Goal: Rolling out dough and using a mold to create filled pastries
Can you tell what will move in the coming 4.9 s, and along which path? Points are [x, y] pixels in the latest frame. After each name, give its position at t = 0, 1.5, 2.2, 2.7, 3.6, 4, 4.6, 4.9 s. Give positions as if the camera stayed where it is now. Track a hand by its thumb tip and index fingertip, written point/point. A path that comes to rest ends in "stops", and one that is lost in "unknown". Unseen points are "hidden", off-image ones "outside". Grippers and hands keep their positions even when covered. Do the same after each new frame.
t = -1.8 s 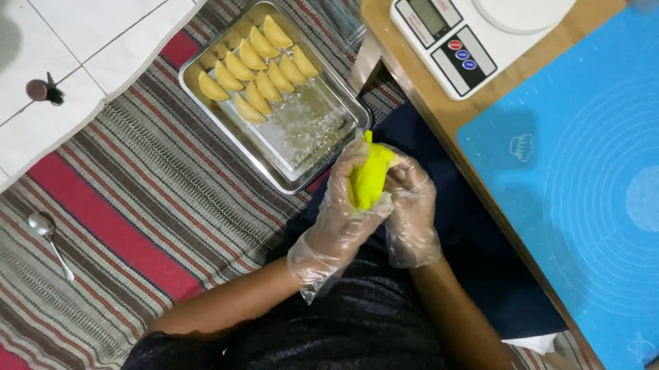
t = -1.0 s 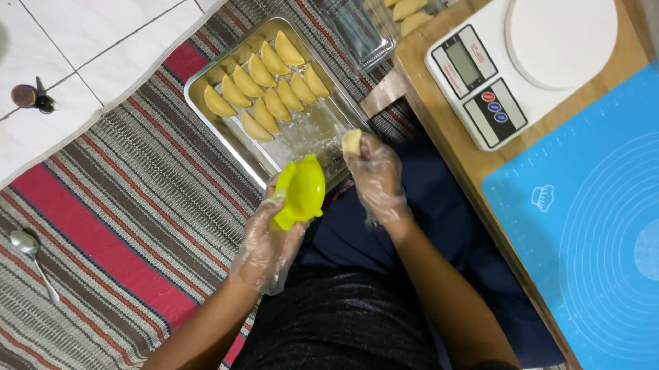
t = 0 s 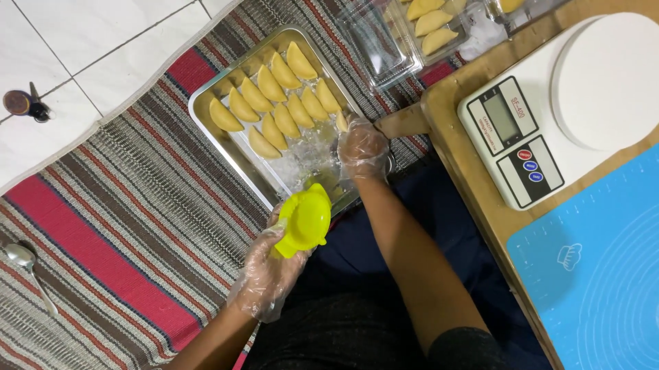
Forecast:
lime green dumpling mold: [304, 220] [301, 216] [305, 214] [311, 213] [495, 307] outside outside outside
half-moon filled pastry: [342, 121] [349, 120] [357, 124] stops
left hand: [282, 231]/[290, 203] [279, 226]/[289, 199] [284, 223]/[293, 198] [285, 222]/[296, 193] [481, 308]/[493, 257] outside outside outside
right hand: [347, 135]/[351, 135] [355, 130]/[366, 131] [356, 146]/[361, 153] [346, 159]/[349, 160] outside/[534, 341] outside [583, 357]/[596, 359] [595, 354]/[604, 350]

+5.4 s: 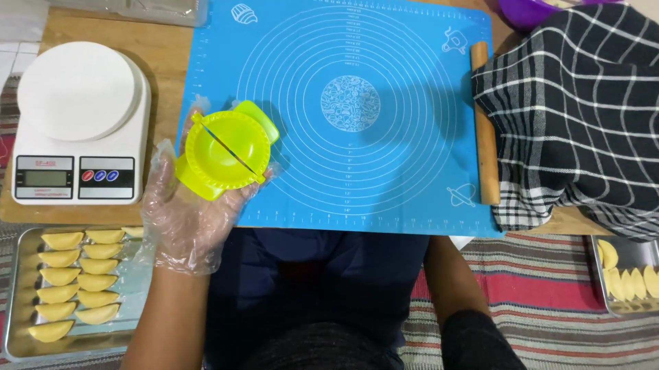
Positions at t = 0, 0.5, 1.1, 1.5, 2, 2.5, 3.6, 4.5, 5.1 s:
lime green dumpling mold: [228, 150] [243, 157] [233, 165] [243, 153] [228, 126] [227, 113] [206, 106] [220, 155] [219, 155]
white paper tissue: [460, 243] [467, 252] [454, 248] [29, 61] [113, 71] outside [285, 77] outside outside
left hand: [163, 150]/[197, 107] [187, 162]/[214, 120] [170, 177]/[212, 108] [193, 153]/[243, 106] [209, 129]/[231, 119] [176, 95]/[219, 66] [167, 108]/[204, 60] [216, 141]/[230, 112] [187, 131]/[217, 103]
right hand: [428, 166]/[433, 150] [464, 247]/[476, 227] [460, 234]/[516, 242] [294, 167]/[298, 165] [257, 181]/[245, 149] [364, 130]/[367, 114] [371, 171]/[389, 150] [229, 130]/[225, 115] [222, 89]/[203, 83]

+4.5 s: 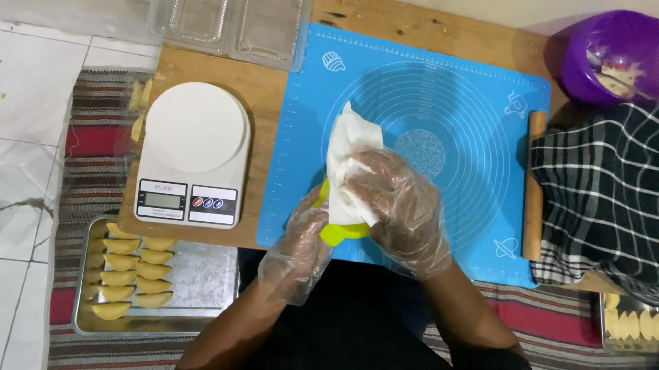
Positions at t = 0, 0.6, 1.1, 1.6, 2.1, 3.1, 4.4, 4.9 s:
lime green dumpling mold: [340, 211] [351, 219] [355, 204] [348, 197] [336, 216] [336, 192] [311, 181] [299, 174]
white paper tissue: [352, 164] [356, 162] [386, 146] [379, 154] [335, 163] [376, 133] [381, 179] [326, 208]
left hand: [341, 201]/[348, 173] [334, 201]/[347, 172] [328, 192]/[344, 159] [321, 195]/[338, 160] [323, 207]/[337, 181] [310, 188]/[325, 159] [295, 183]/[297, 138] [286, 201]/[287, 148]
right hand: [358, 197]/[352, 181] [365, 171]/[354, 167] [397, 159]/[406, 139] [382, 186]/[380, 160] [342, 195]/[339, 175] [397, 151]/[389, 132] [414, 181]/[418, 167] [346, 212]/[341, 207]

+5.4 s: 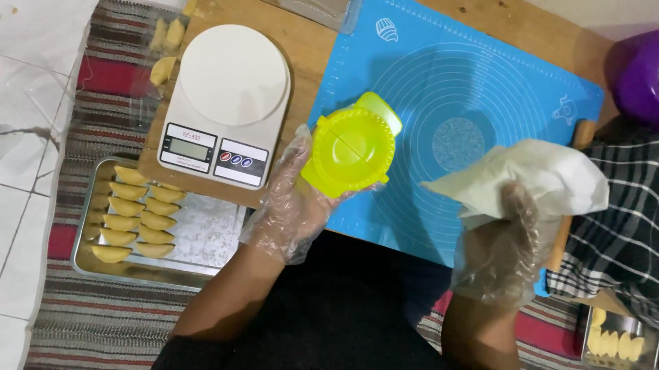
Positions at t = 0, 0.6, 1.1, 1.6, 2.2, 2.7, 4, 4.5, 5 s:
lime green dumpling mold: [351, 147] [372, 140] [367, 163] [346, 145] [355, 156] [342, 166] [346, 138] [197, 137] [196, 151]
white paper tissue: [520, 180] [352, 191] [439, 185] [447, 163] [359, 209] [401, 155] [332, 201] [562, 71] [300, 266]
left hand: [309, 139]/[343, 117] [333, 141]/[350, 128] [336, 141]/[355, 112] [320, 146]/[328, 98] [341, 159]/[341, 112] [320, 154]/[329, 115] [314, 137]/[320, 105] [166, 163]/[148, 99] [160, 178]/[147, 114]
right hand: [512, 186]/[537, 157] [341, 199]/[346, 186] [425, 183]/[440, 162] [383, 230]/[361, 201] [378, 208]/[378, 179] [441, 180]/[445, 167] [332, 220]/[319, 209] [595, 112]/[579, 112] [348, 250]/[310, 238]

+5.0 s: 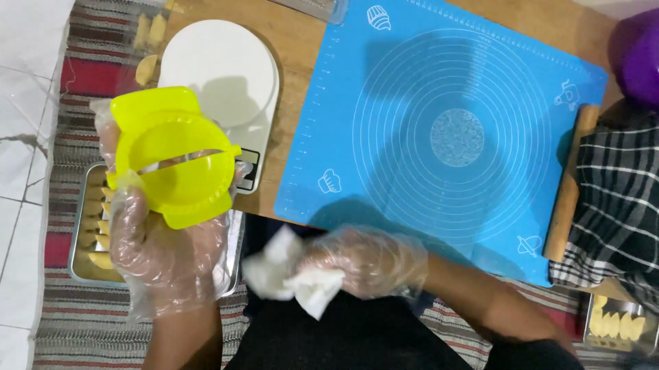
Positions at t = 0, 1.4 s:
lime green dumpling mold: [173, 159] [203, 147]
white paper tissue: [291, 273] [610, 46]
left hand: [132, 192]/[117, 121] [162, 147]/[176, 96]
right hand: [341, 255]/[302, 242] [606, 57]/[649, 47]

